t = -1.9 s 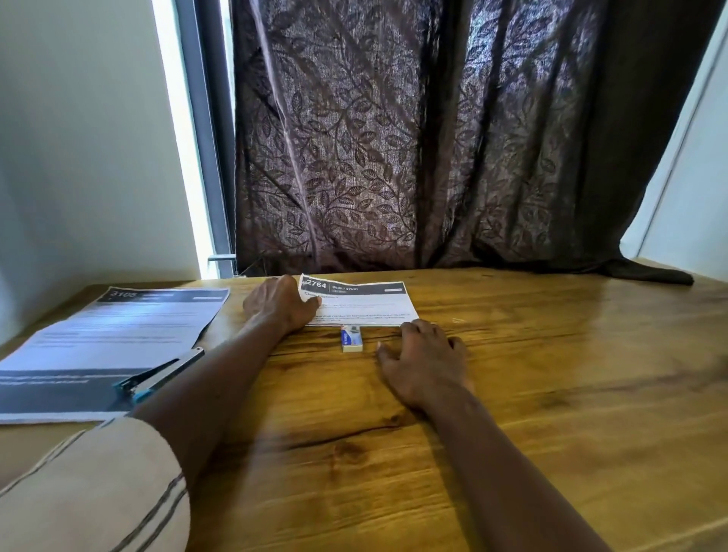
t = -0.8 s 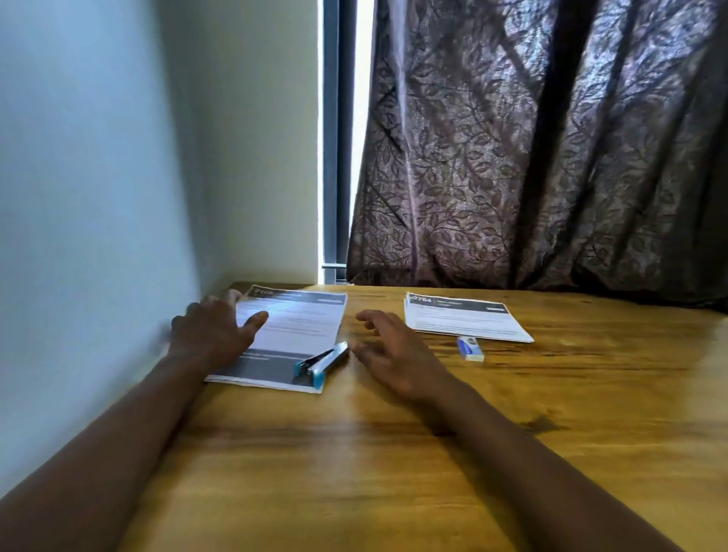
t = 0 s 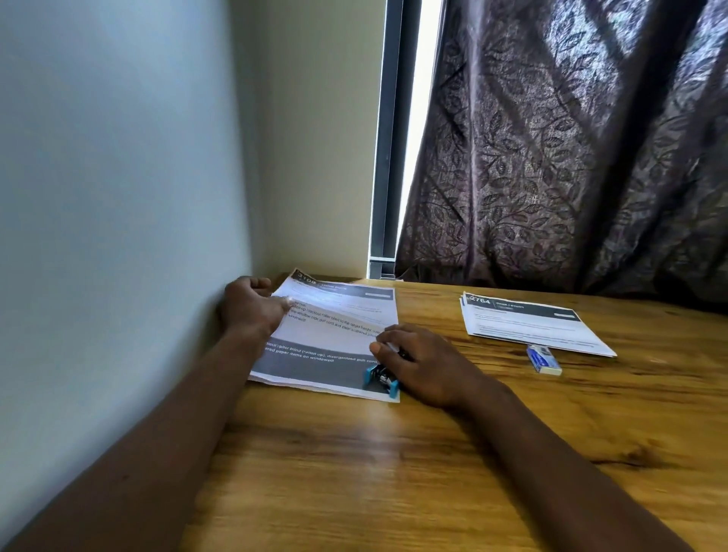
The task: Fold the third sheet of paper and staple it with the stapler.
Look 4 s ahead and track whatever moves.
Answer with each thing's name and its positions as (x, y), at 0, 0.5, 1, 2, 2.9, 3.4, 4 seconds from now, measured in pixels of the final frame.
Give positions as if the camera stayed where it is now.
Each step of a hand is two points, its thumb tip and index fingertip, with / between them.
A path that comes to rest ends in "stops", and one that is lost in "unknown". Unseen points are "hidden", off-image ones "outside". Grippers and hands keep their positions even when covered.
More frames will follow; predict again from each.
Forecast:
printed paper sheet numbered 3108: (328, 336) (336, 339) (331, 314) (498, 309) (515, 433) (530, 435) (521, 436)
blue and silver stapler: (384, 376) (403, 383) (401, 376) (436, 371) stops
left hand: (295, 302)/(271, 287) (297, 296)/(284, 298) (280, 234)/(272, 238) (426, 288)/(423, 286) (505, 455)/(503, 392) stops
right hand: (373, 343)/(377, 341) (386, 353)/(389, 336) (387, 344)/(395, 337) (553, 327)/(585, 282) (533, 427)/(531, 383) (571, 477)/(547, 402) (532, 385)/(510, 364)

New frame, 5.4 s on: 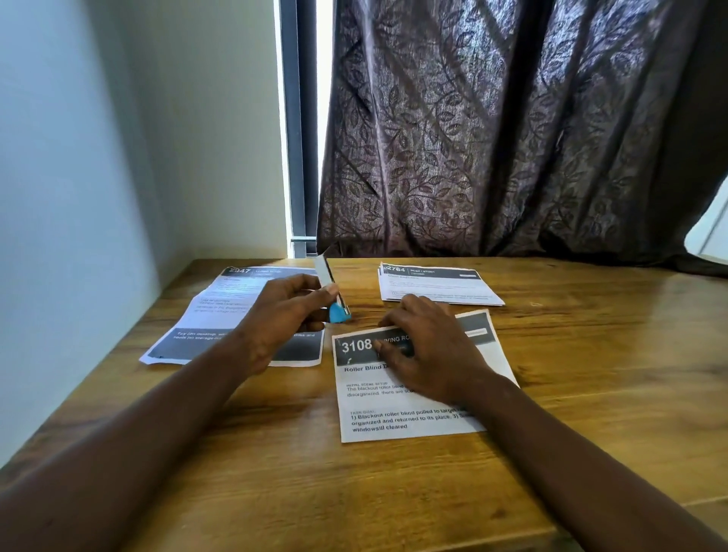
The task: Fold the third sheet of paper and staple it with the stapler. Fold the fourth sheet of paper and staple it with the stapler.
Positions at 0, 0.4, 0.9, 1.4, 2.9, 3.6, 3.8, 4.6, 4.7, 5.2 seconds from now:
printed paper sheet numbered 3108: (415, 378) (415, 380) (412, 382) (412, 383) (412, 266) (439, 275) (443, 280) stops
blue and silver stapler: (331, 291) (343, 305) (349, 310) (350, 310) (310, 329) (310, 329) (310, 329) (310, 329) (310, 329) (296, 335)
left hand: (333, 286)/(334, 291) (348, 299)/(344, 303) (355, 309)/(351, 308) (354, 308)/(354, 315) (332, 259)/(339, 251) (386, 268)/(381, 271) (395, 276)/(385, 284) (273, 285)/(252, 271) (249, 295)/(227, 278) (234, 287)/(207, 276)
right hand: (371, 343)/(377, 322) (370, 341)/(375, 323) (367, 343)/(371, 323) (366, 342)/(371, 324) (493, 293)/(508, 275) (495, 312)/(505, 291) (495, 312)/(504, 296) (417, 318)/(411, 286) (375, 324)/(373, 291) (296, 311)/(304, 312)

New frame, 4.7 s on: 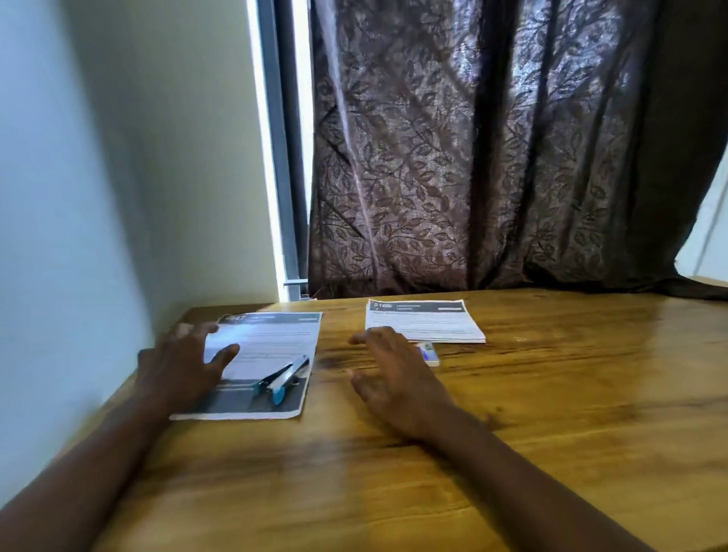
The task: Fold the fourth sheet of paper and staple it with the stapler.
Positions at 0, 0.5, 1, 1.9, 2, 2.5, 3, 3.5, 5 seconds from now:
printed paper sheet numbered 2947: (259, 359) (259, 359) (232, 366) (286, 285) (314, 287) (378, 346) (378, 406) (385, 396) (397, 409)
left hand: (235, 345)/(216, 328) (221, 337)/(197, 328) (194, 335)/(199, 323) (248, 290)/(247, 281) (264, 305)/(265, 296) (309, 350)/(298, 299) (339, 409)/(343, 335) (411, 464)/(437, 428) (397, 410)/(394, 374)
right hand: (350, 371)/(349, 338) (278, 359)/(288, 358) (283, 359)/(294, 350) (371, 282)/(344, 295) (368, 297)/(367, 294) (429, 351)/(443, 311) (412, 387)/(410, 359) (409, 393)/(400, 368) (391, 403)/(384, 371)

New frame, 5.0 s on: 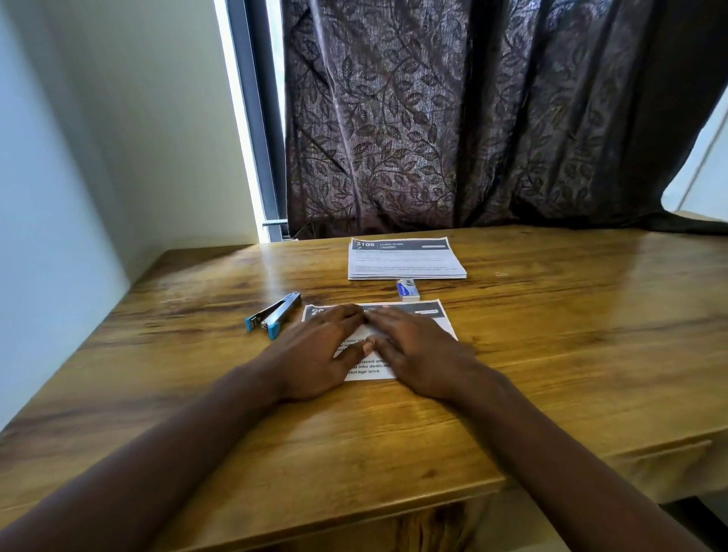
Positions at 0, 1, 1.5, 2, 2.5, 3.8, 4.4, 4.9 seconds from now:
printed paper sheet numbered 2947: (375, 339) (368, 341) (370, 338) (366, 340) (361, 344) (370, 327) (377, 209) (403, 248)
blue and silver stapler: (274, 314) (274, 314) (271, 278) (293, 282) (296, 287) (275, 295) stops
left hand: (375, 340)/(373, 308) (297, 296)/(276, 278) (276, 270)/(278, 277) (290, 283)/(293, 275) (301, 283)/(303, 283) (302, 271)/(296, 277) (317, 222)/(322, 217) (359, 244)/(352, 246)
right hand: (370, 334)/(364, 305) (336, 297)/(347, 296) (324, 305)/(342, 294) (318, 313)/(319, 293) (319, 303)/(317, 295) (341, 270)/(341, 270) (446, 271)/(464, 246) (441, 284)/(460, 261)

